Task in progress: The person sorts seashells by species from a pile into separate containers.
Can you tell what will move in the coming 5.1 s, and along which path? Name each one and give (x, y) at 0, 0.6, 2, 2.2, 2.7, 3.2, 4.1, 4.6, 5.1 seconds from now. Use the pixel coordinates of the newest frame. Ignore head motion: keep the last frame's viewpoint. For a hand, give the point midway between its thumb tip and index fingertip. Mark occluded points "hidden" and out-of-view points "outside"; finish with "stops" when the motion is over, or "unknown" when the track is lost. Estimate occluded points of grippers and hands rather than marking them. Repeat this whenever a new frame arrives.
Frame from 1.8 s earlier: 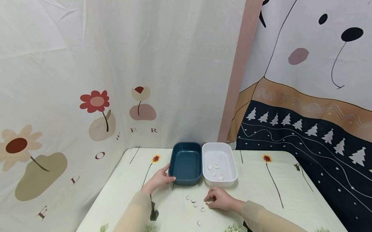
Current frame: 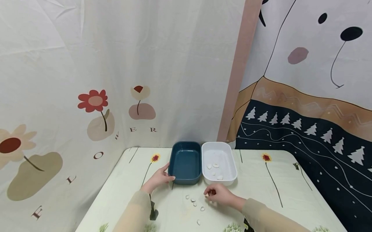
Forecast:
small tan seashell: (207, 196) (206, 183) (194, 162) (192, 161) (181, 178) hidden hidden hidden hidden
right hand: (201, 198) (200, 184) (188, 163) (187, 162) (185, 160) (188, 164) (195, 198) (197, 209) (196, 211)

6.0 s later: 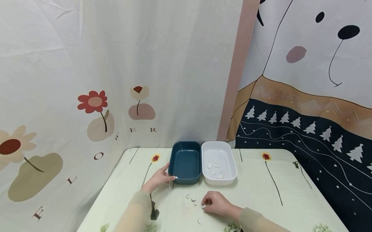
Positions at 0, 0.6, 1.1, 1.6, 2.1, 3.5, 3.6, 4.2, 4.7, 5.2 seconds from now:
white and brown seashell: (203, 206) (205, 192) (205, 180) (202, 169) (195, 164) (193, 174) stops
right hand: (198, 209) (199, 193) (199, 182) (196, 170) (190, 165) (190, 172) (189, 176) (192, 207) (195, 221) (194, 224)

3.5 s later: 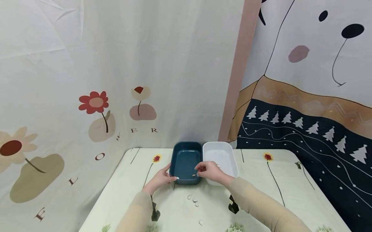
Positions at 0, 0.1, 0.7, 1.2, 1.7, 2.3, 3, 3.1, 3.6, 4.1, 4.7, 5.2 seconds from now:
white oval seashell: (201, 222) (201, 222) (201, 222) (201, 222) (201, 222) (202, 222) (201, 221) (202, 219) (204, 202) (203, 186) (201, 172) (199, 166)
right hand: (191, 173) (191, 177) (193, 208) (196, 222) (195, 225) (194, 225) (195, 224) (196, 222) (197, 205) (196, 188) (194, 173) (193, 167)

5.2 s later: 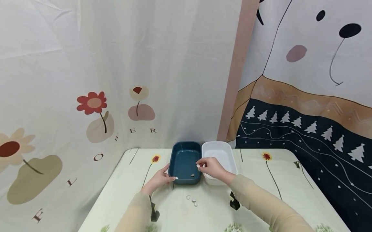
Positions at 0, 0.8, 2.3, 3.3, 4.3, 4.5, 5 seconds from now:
right hand: (192, 167) (192, 161) (190, 169) (190, 206) (190, 207) (191, 206) (193, 202)

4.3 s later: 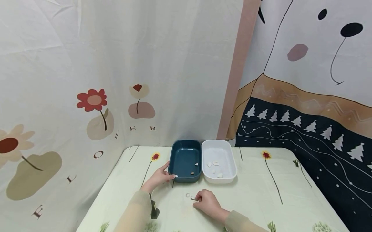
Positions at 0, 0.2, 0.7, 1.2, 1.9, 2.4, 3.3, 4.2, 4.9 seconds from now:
small white seashell: (196, 202) (196, 201) (198, 197) (200, 185) (197, 164) (195, 159) (191, 157) (186, 171) (186, 171)
right hand: (190, 204) (191, 204) (193, 200) (194, 186) (193, 166) (190, 161) (186, 158) (186, 163) (185, 195)

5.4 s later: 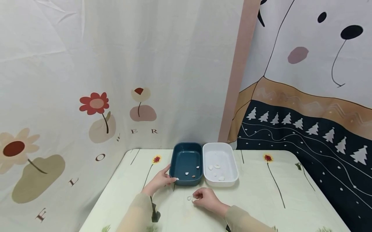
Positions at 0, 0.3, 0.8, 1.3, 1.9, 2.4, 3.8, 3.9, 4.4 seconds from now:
white domed seashell: (194, 200) (193, 199) (194, 200) (193, 200) (197, 191) (199, 185) (198, 168) (197, 167) (195, 164)
right hand: (187, 201) (187, 201) (187, 202) (187, 202) (192, 194) (193, 187) (191, 170) (191, 169) (189, 165)

